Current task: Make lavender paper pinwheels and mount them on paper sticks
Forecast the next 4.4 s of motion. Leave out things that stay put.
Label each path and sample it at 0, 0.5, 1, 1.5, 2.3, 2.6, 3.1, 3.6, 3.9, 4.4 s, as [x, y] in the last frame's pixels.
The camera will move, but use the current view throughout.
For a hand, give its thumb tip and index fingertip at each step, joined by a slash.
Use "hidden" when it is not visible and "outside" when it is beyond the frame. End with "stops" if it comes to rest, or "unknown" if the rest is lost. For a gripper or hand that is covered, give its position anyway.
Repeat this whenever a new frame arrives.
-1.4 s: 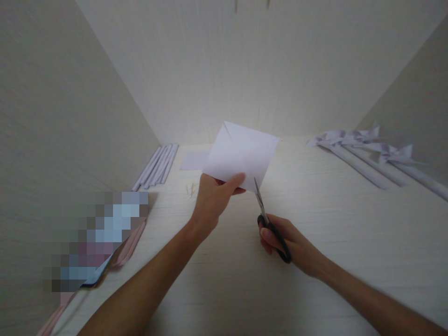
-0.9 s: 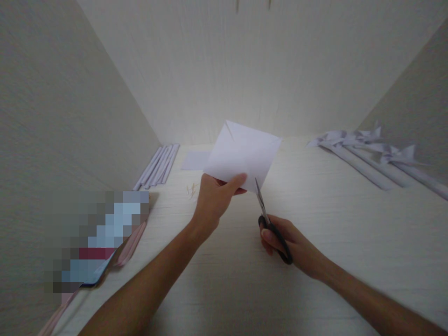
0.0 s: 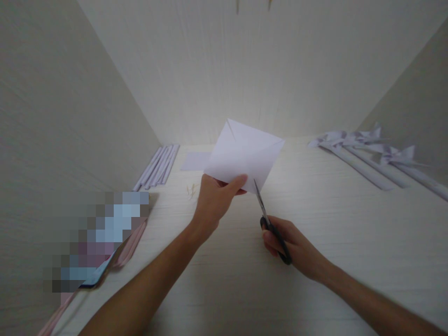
lavender paper square with diagonal slits: [244, 156] [244, 155] [244, 155] [255, 165] stops
left hand: [252, 175]/[245, 172] [251, 175]/[245, 171] [251, 174]/[243, 165] [259, 184]/[255, 183] stops

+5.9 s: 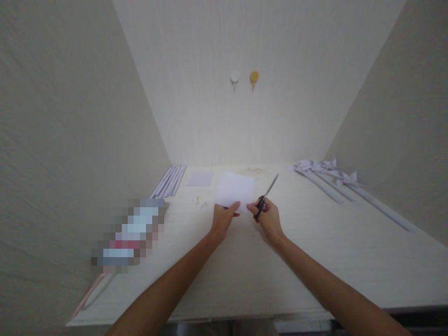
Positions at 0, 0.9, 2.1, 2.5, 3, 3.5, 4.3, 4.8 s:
lavender paper square with diagonal slits: [236, 191] [229, 195] [231, 194] [232, 195] [232, 195] [222, 192] [209, 189] [209, 189]
black-handled scissors: [264, 198] [259, 197] [259, 200] [259, 200] [258, 200] [256, 198] [242, 216] [242, 216]
left hand: [241, 201]/[239, 200] [238, 202]/[235, 202] [240, 203]/[237, 206] [240, 203]/[237, 207] [241, 203]/[238, 205] [233, 199]/[231, 202] [222, 193]/[221, 193] [223, 193]/[222, 193]
right hand: [248, 203]/[255, 207] [243, 206]/[251, 206] [241, 209]/[251, 208] [241, 209]/[250, 207] [241, 208]/[251, 208] [243, 204]/[248, 209] [237, 222]/[252, 233] [237, 221]/[252, 233]

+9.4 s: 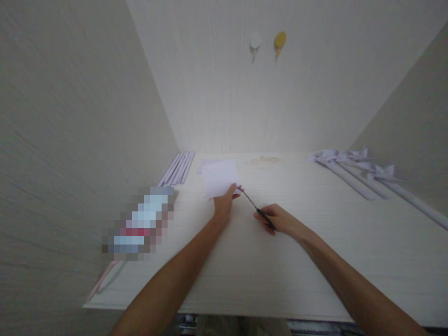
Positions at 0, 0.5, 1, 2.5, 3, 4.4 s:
lavender paper square with diagonal slits: [221, 178] [221, 179] [221, 179] [220, 179] [251, 184] [244, 181]
black-handled scissors: [257, 209] [257, 209] [257, 209] [261, 201] [285, 189] [276, 198]
left hand: [236, 184]/[235, 183] [236, 184]/[234, 183] [236, 184]/[235, 183] [235, 183]/[235, 183] [254, 194]/[251, 194] [253, 192]/[248, 188]
right hand: [252, 215]/[267, 227] [252, 215]/[267, 227] [252, 215]/[267, 226] [253, 207]/[265, 220] [263, 198]/[272, 196] [255, 206]/[266, 203]

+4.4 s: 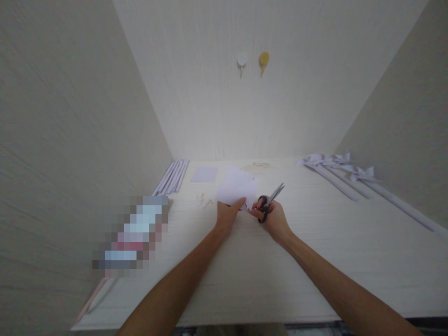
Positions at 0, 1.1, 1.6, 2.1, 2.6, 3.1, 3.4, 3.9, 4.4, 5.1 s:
lavender paper square with diagonal slits: [237, 188] [240, 189] [242, 189] [223, 184] [212, 187] [215, 186] stops
black-handled scissors: [267, 203] [269, 200] [270, 200] [265, 197] [248, 215] stops
left hand: [245, 198]/[242, 194] [249, 200]/[245, 196] [251, 202]/[248, 197] [234, 191]/[231, 190] [225, 189]/[223, 187] stops
right hand: [248, 211]/[258, 208] [250, 208]/[260, 207] [250, 209]/[261, 207] [250, 204]/[254, 208] [243, 221]/[254, 232] stops

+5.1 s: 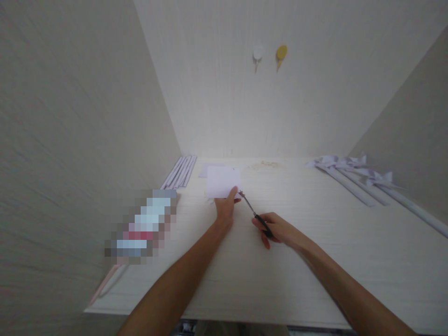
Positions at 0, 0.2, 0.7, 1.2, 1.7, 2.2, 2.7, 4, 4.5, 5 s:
lavender paper square with diagonal slits: [224, 182] [224, 182] [224, 182] [221, 183] [255, 191] [262, 192] [255, 192] [250, 188] stops
black-handled scissors: [255, 215] [256, 215] [256, 215] [258, 210] [289, 195] [301, 193] [308, 194] [280, 203] stops
left hand: [237, 187]/[233, 186] [237, 187]/[234, 186] [237, 187]/[233, 185] [235, 186]/[233, 186] [264, 205]/[263, 205] [259, 201]/[257, 205] [261, 205]/[258, 197] [258, 199]/[255, 195] stops
right hand: [250, 219]/[260, 232] [250, 219]/[261, 232] [250, 220]/[260, 233] [253, 216]/[261, 228] [267, 201]/[276, 202] [277, 197]/[286, 198] [281, 194]/[290, 196] [258, 207]/[269, 207] stops

